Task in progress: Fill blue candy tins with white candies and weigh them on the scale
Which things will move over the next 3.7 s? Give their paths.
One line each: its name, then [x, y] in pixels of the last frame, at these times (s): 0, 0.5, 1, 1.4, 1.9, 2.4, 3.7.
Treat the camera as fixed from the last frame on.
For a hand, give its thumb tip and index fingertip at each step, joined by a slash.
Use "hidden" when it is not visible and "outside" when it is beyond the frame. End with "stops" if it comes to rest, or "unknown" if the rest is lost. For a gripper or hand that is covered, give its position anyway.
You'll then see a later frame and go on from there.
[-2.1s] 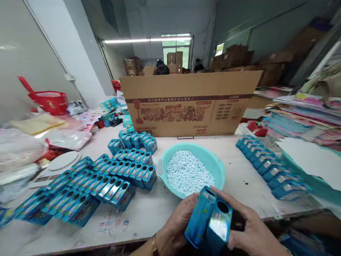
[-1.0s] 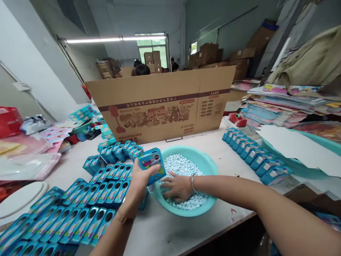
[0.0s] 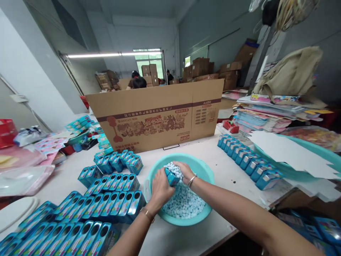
pair of blue candy tins: [171, 176] [170, 177] [175, 180] [177, 176] [173, 184] [171, 178] [172, 175]
left hand: [170, 186]/[166, 169] [172, 189]/[166, 169] [175, 190]/[168, 170] [179, 190]/[171, 168] [172, 193]/[172, 178] [170, 187]/[166, 172] [180, 188]/[171, 167]
right hand: [172, 161]/[172, 164] [176, 159]/[173, 161] [176, 157]/[176, 162] [177, 158]/[176, 162] [181, 168]/[181, 172] [174, 157]/[172, 163] [180, 151]/[179, 156]

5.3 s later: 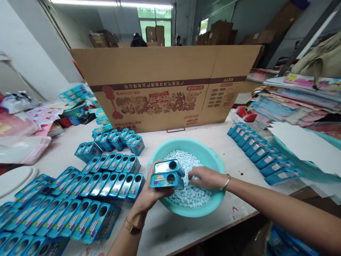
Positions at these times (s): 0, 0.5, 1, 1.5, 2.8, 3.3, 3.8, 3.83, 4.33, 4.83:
pair of blue candy tins: [167, 176] [172, 172] [177, 168] [182, 165] outside hidden hidden hidden hidden hidden
right hand: [189, 183]/[189, 180] [201, 147]/[201, 150] [198, 147]/[198, 150] [197, 146]/[187, 148] [194, 157]/[193, 159] unknown

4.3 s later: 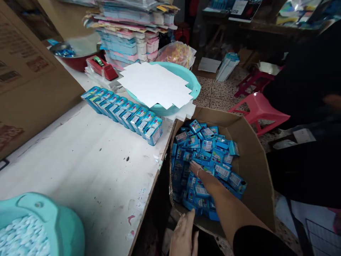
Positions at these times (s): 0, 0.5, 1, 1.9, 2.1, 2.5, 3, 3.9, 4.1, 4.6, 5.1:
pair of blue candy tins: hidden [191, 164] outside hidden hidden hidden hidden outside outside outside outside
left hand: [191, 234]/[193, 211] [190, 229]/[183, 207] outside unknown
right hand: [183, 171]/[183, 169] [194, 174]/[191, 163] outside unknown

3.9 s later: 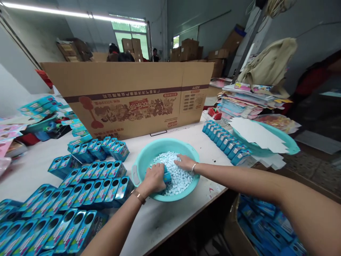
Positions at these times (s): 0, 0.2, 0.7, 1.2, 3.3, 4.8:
pair of blue candy tins: [163, 175] [165, 174] [166, 163] [166, 161] [164, 174] [169, 163]
left hand: [161, 184]/[165, 171] [163, 181]/[166, 170] [167, 171]/[164, 154] [167, 171]/[164, 154] [162, 183]/[167, 171] [172, 170]/[167, 155]
right hand: [174, 162]/[175, 156] [172, 157]/[171, 160] [171, 140]/[171, 146] [174, 143]/[173, 148] [168, 162]/[171, 162] [170, 142]/[171, 144]

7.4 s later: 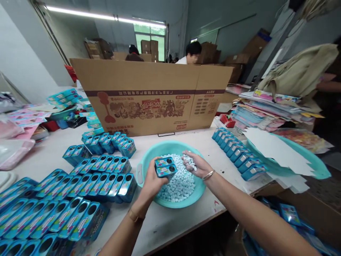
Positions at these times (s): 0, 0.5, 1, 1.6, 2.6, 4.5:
pair of blue candy tins: [166, 167] [170, 166] [174, 166] [179, 173] [133, 218] hidden
right hand: [181, 153]/[183, 155] [187, 148]/[188, 147] [181, 151]/[175, 151] [189, 147]/[177, 151] [198, 171]/[191, 170] outside

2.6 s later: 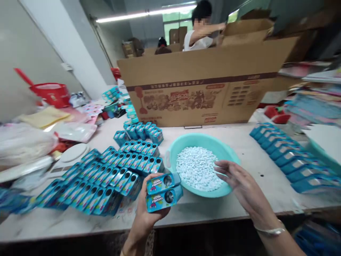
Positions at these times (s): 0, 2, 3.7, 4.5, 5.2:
pair of blue candy tins: hidden hidden [257, 218] [172, 170] [186, 156]
right hand: [229, 165]/[220, 164] outside outside/[269, 236] [188, 148]/[189, 147] [186, 170]/[187, 174]

